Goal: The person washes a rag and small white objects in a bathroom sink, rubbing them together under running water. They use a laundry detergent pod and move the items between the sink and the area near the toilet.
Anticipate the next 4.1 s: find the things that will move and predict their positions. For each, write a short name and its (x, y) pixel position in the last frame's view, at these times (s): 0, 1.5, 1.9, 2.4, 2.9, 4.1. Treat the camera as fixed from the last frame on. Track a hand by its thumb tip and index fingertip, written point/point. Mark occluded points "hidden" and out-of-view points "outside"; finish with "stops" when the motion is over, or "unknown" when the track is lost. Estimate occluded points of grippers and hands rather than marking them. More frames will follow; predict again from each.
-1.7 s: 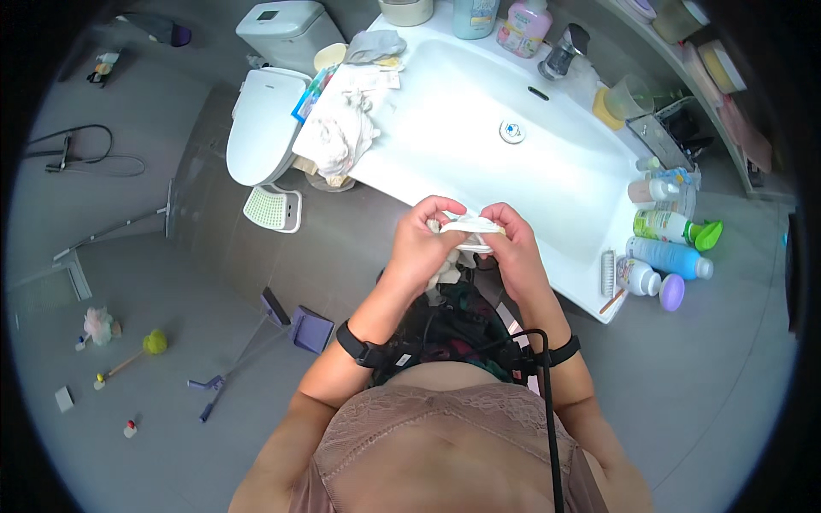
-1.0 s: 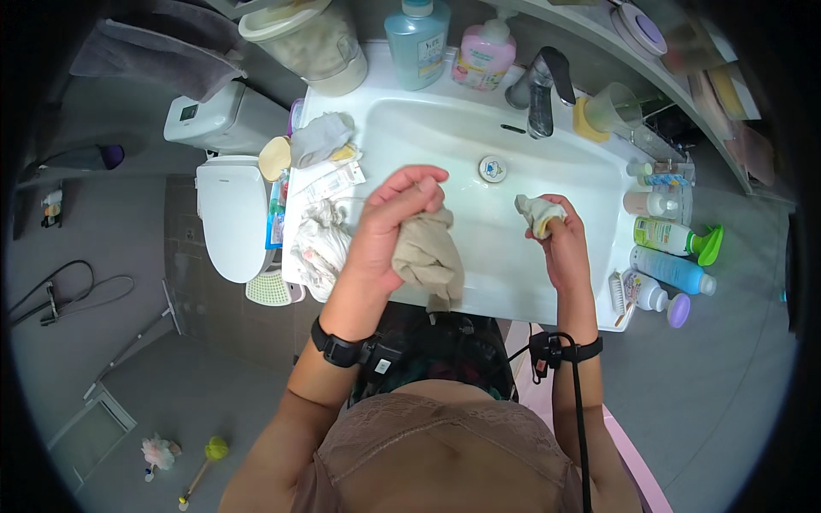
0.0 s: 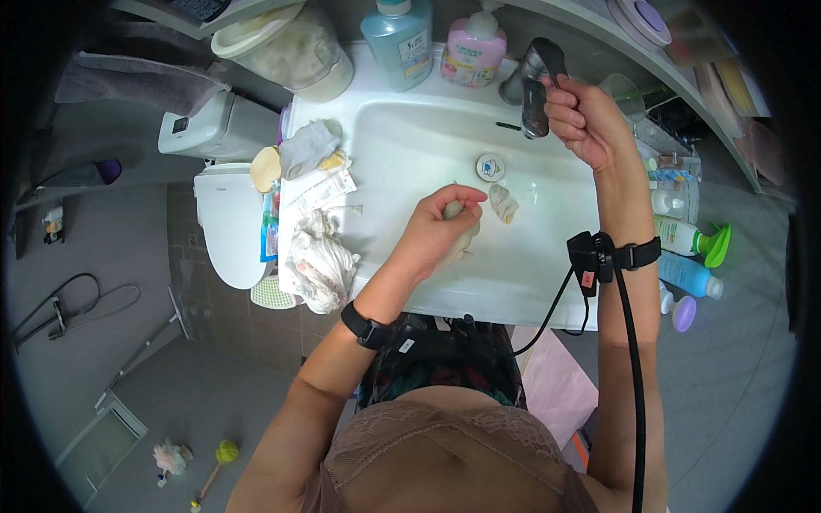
beige rag: (463, 231) (511, 334) (520, 325) (512, 268) hidden (483, 261)
chrome faucet handle: (552, 62) (593, 206) stops
left hand: (477, 227)/(484, 212) (526, 389)/(527, 379) (534, 351)/(548, 331) (476, 252)/(482, 252) (453, 243)/(465, 248) (453, 261)/(451, 257)
right hand: (556, 88)/(544, 92) (582, 320)/(578, 307) (530, 316)/(521, 288) (516, 259)/(502, 251) (457, 266)/(459, 269) (510, 249)/(503, 258)

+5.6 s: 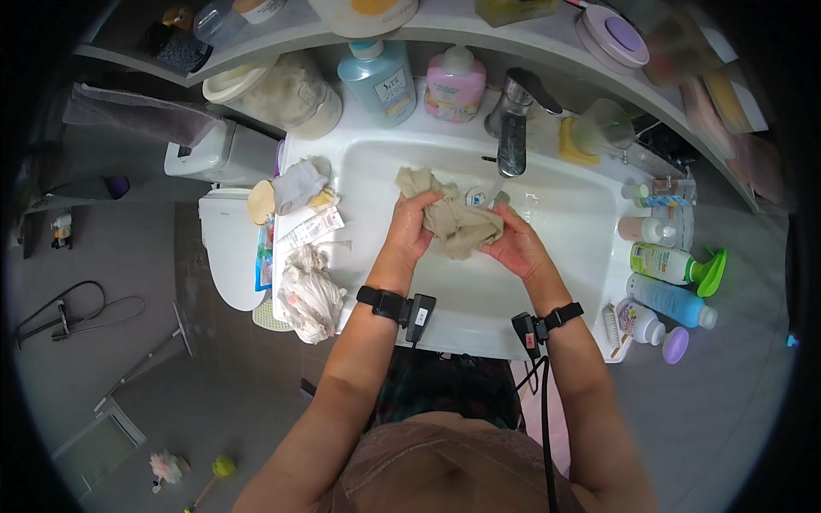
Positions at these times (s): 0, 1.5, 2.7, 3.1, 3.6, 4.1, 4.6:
beige rag: (455, 221) (467, 226) (476, 243) (434, 223) (473, 235) (474, 216) (451, 245)
left hand: (445, 208)/(446, 195) (432, 236)/(430, 217) (466, 216)/(479, 221) (426, 208)/(444, 214) (473, 224)/(483, 225) (454, 212)/(476, 218) (454, 218)/(466, 219)
right hand: (488, 220)/(473, 221) (491, 221)/(486, 223) (476, 208)/(480, 212) (427, 255)/(437, 245) (475, 202)/(477, 208) (503, 192)/(507, 199) (454, 220)/(454, 230)

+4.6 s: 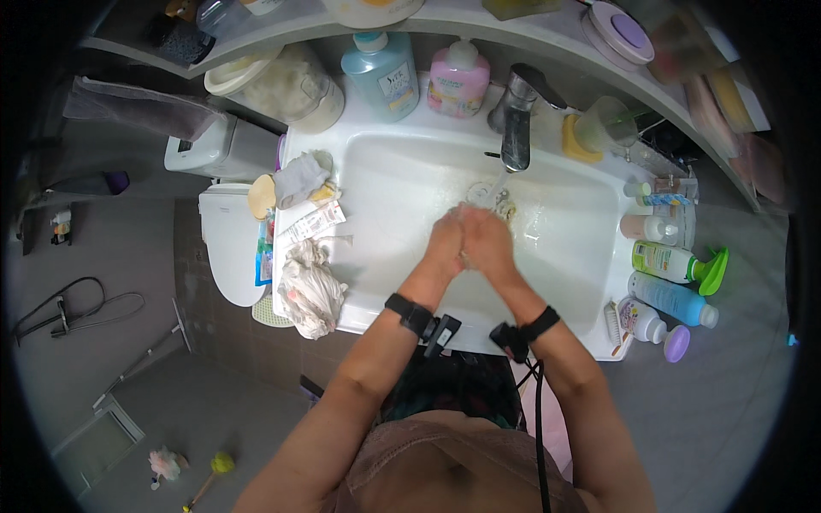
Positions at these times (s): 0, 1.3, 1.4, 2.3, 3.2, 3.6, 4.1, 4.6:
beige rag: (463, 251) (490, 221) (491, 217) (485, 225) (473, 223) (474, 212) (480, 225) (463, 195)
left hand: (466, 222)/(478, 224) (505, 228)/(508, 233) (501, 230)/(508, 229) (505, 258)/(504, 258) (470, 212)/(475, 208) (491, 238)/(487, 237) (493, 237)/(481, 237) (479, 190)/(484, 201)
right hand: (467, 226)/(467, 236) (503, 204)/(486, 204) (486, 203)/(472, 205) (471, 208)/(468, 206) (488, 192)/(473, 198) (460, 199)/(466, 202) (474, 206)/(478, 211) (530, 168)/(534, 165)

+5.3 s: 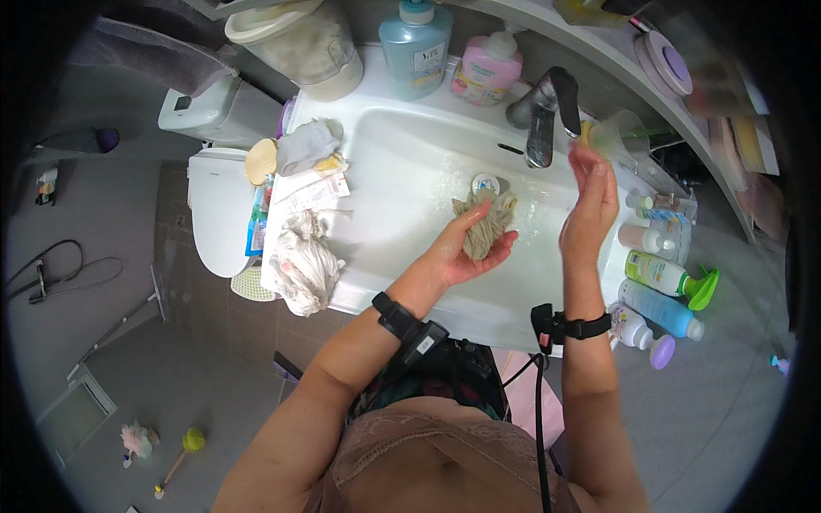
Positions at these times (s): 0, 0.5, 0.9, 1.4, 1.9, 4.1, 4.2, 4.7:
beige rag: (485, 226) (481, 242) (475, 257) (470, 244) (449, 245) (360, 322) stops
left hand: (486, 215)/(504, 232) (479, 272)/(485, 279) (487, 286)/(484, 290) (468, 275)/(448, 265) (368, 250)/(385, 248) (438, 324)/(432, 304) (436, 326)/(430, 305) (353, 365)/(348, 346)
right hand: (589, 178)/(573, 155) (457, 222)/(454, 224) (464, 234)/(461, 236) (470, 225)/(465, 231) (460, 264)/(455, 258) (572, 283)/(457, 333) (565, 296)/(452, 333) (387, 297)/(392, 280)

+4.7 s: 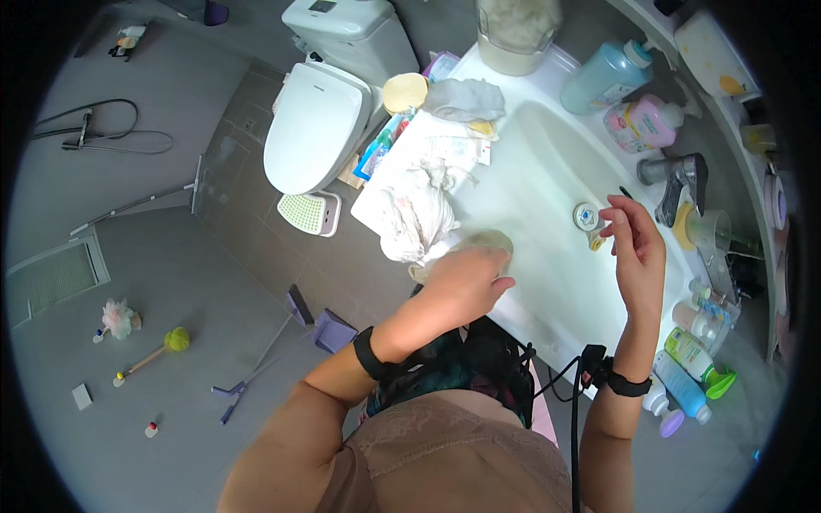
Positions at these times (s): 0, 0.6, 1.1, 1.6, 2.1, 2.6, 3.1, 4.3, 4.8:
light grey sock: (463, 99) (463, 99) (482, 94) (469, 64) (608, 276) (598, 314) (581, 283) (522, 253) (507, 256)
left hand: (510, 296)/(508, 274) (456, 227)/(448, 211) (471, 104)/(466, 87) (468, 60)/(458, 56) (627, 276)/(643, 257) (617, 329)/(635, 321) (610, 294)/(620, 291) (556, 230)/(562, 231) (557, 230)/(564, 228)
right hand: (615, 227)/(608, 216) (621, 247)/(611, 235) (636, 194)/(621, 187) (646, 160)/(629, 158) (661, 162)/(643, 156) (677, 166)/(662, 159) (666, 179)/(652, 178) (590, 178)/(588, 178) (595, 200)/(593, 200)

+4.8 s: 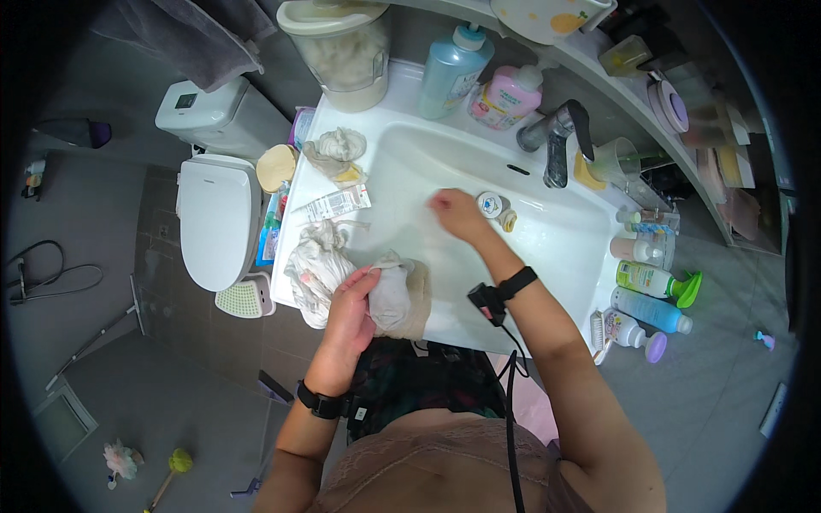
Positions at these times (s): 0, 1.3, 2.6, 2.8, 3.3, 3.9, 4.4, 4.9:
small white sock with yellow patch: (508, 219) (554, 253) (571, 193) (575, 196) (563, 203) (526, 282) (357, 341) (271, 352)
light grey sock: (389, 294) (498, 274) hidden hidden hidden hidden hidden hidden
small white sock with yellow patch: (339, 169) (339, 169) (339, 169) (339, 169) (339, 169) (339, 169) (339, 169) (212, 265)
left hand: (377, 286)/(387, 278) (488, 252)/(497, 256) (564, 188)/(570, 188) (570, 191)/(575, 188) (554, 197)/(560, 199) (512, 263)/(527, 279) (357, 335)/(363, 319) (274, 341)/(284, 327)
right hand: (435, 216)/(435, 216) (571, 249)/(558, 257) (615, 157)/(626, 143) (624, 155)/(627, 143) (617, 156)/(619, 142) (612, 214)/(632, 182) (352, 326)/(350, 307) (221, 267)/(222, 262)

